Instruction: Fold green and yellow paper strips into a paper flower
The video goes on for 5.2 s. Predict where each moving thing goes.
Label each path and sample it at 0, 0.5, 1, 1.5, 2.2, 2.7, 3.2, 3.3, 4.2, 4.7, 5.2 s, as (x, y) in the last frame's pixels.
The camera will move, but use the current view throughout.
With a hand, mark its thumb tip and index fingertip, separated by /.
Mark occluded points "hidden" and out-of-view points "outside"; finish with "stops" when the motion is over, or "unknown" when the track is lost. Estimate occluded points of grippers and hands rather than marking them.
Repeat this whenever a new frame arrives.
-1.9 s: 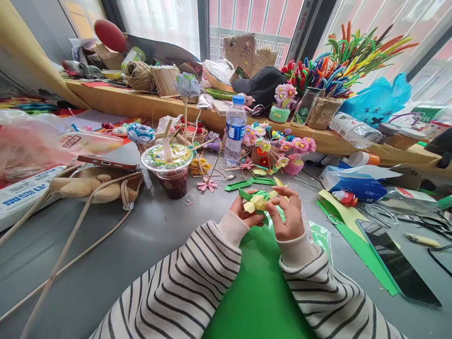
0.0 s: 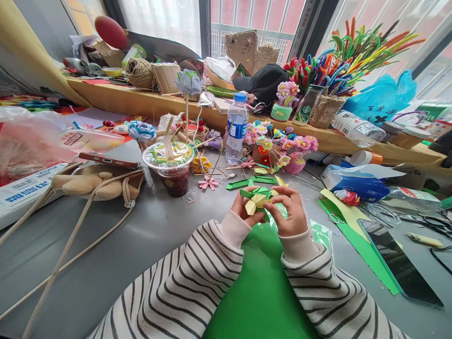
green and yellow paper flower: (256, 200) (258, 200) (260, 195) (262, 191) (260, 197) (262, 196) (263, 196) (263, 195) (257, 198) stops
left hand: (269, 212)/(258, 190) (269, 214)/(258, 187) (266, 210)/(256, 184) (262, 205)/(256, 199) (265, 208)/(258, 208) (261, 203)/(256, 201) (260, 201)/(255, 201) (261, 202)/(255, 201) (270, 210)/(263, 205) (268, 211)/(258, 205) (266, 211)/(248, 180)
right hand: (267, 204)/(269, 205) (266, 206)/(272, 201) (266, 203)/(274, 199) (268, 205)/(270, 203) (270, 204)/(271, 205) (270, 209)/(275, 196) (273, 205)/(274, 201) (272, 205)/(274, 203) (268, 206)/(268, 206) stops

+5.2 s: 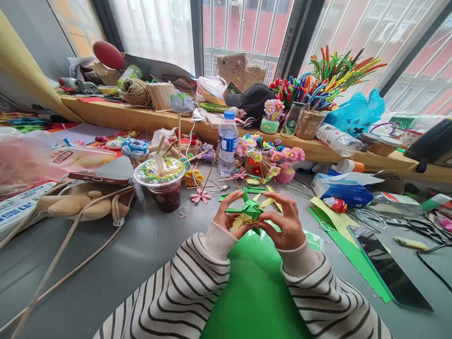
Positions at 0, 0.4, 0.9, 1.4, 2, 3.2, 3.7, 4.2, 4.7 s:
green and yellow paper flower: (249, 211) (249, 216) (250, 216) (249, 217) (245, 209) (245, 212) (243, 209) (240, 207) (245, 213)
left hand: (256, 224)/(238, 193) (253, 224)/(250, 200) (252, 229)/(248, 201) (251, 228)/(251, 205) (247, 217)/(243, 196) (250, 220)/(249, 203) (244, 216)/(242, 199) (245, 213)/(235, 195) (249, 218)/(242, 195)
right hand: (258, 222)/(258, 220) (256, 227)/(255, 226) (261, 227)/(264, 204) (259, 224)/(262, 208) (256, 218)/(254, 217) (257, 216)/(258, 214) (251, 218)/(253, 214) (256, 213)/(256, 205) (257, 219)/(256, 216)

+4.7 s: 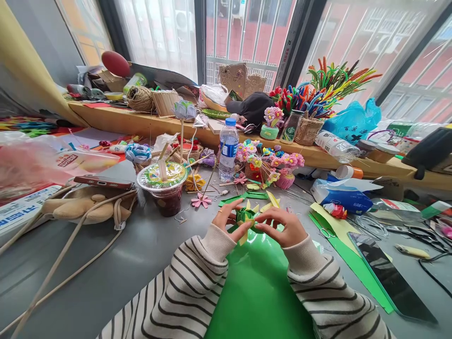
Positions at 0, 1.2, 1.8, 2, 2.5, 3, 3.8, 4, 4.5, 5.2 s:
green and yellow paper flower: (245, 218) (252, 211) (251, 212) (252, 213) (251, 212) (251, 213) (249, 211) (250, 212) (252, 214) (253, 214)
left hand: (250, 223)/(243, 200) (255, 223)/(253, 212) (255, 223)/(252, 216) (255, 223)/(254, 213) (256, 223)/(253, 214) (255, 223)/(253, 214) (254, 223)/(251, 213) (256, 224)/(252, 214) (251, 217)/(251, 216) (258, 226)/(252, 225)

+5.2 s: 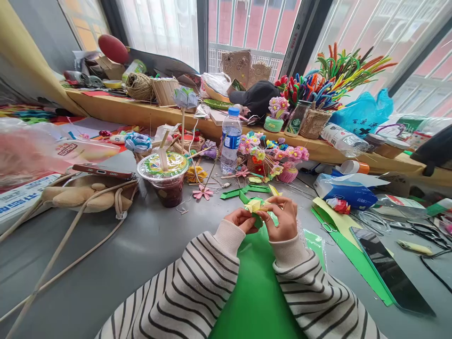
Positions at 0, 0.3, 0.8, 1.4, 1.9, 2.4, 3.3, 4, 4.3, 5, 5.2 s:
green and yellow paper flower: (256, 207) (255, 208) (253, 207) (256, 207) (259, 211) (256, 215) (256, 215) (257, 210) (258, 216) (256, 220) (256, 219)
left hand: (261, 219)/(254, 217) (261, 219)/(256, 213) (260, 217)/(255, 208) (260, 217)/(257, 207) (256, 219)/(254, 206) (252, 217)/(252, 202) (251, 217)/(251, 208) (249, 213)/(233, 181) (254, 226)/(255, 201) (257, 231)/(257, 208) (257, 229)/(256, 206)
right hand: (260, 211)/(261, 211) (262, 208)/(264, 210) (262, 210)/(265, 209) (265, 211)/(267, 213) (263, 227)/(268, 194) (258, 238)/(261, 200) (264, 223)/(262, 205) (266, 220)/(267, 202) (265, 225)/(264, 206) (265, 227)/(262, 210) (263, 225)/(260, 209)

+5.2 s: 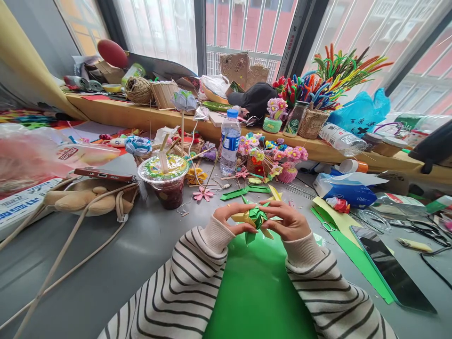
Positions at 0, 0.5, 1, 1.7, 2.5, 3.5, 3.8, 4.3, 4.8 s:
green and yellow paper flower: (256, 219) (257, 214) (256, 215) (257, 214) (259, 216) (258, 204) stops
left hand: (257, 229)/(256, 206) (253, 222)/(252, 201) (253, 224)/(253, 201) (245, 206)/(239, 198) (253, 214)/(252, 222) (257, 219)/(250, 216) (259, 219)/(249, 221) (254, 217)/(248, 216) (250, 224)/(252, 221)
right hand: (263, 225)/(260, 209) (268, 217)/(267, 207) (267, 217)/(265, 210) (269, 215)/(267, 211) (273, 210)/(270, 208) (260, 214)/(263, 214) (262, 212)/(264, 213) (258, 215)/(262, 212) (261, 212)/(260, 216)

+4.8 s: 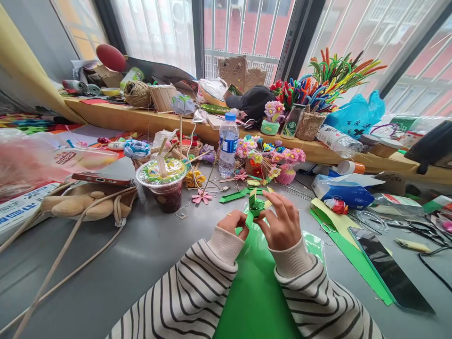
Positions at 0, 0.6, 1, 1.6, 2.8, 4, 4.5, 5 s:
green and yellow paper flower: (255, 207) (255, 207) (251, 207) (253, 210) (252, 209) (243, 206) (243, 206) (248, 201)
left hand: (249, 227)/(251, 223) (251, 212)/(245, 214) (259, 222)/(253, 221) (260, 224)/(259, 219) (259, 225)/(258, 217) (244, 225)/(248, 225) (235, 216)/(232, 225) (237, 213)/(249, 226)
right hand: (260, 214)/(259, 218) (260, 216)/(263, 214) (259, 214)/(261, 214) (261, 212)/(262, 214) (256, 219)/(256, 220) (280, 208)/(272, 207) (260, 216)/(257, 225) (262, 213)/(258, 227)

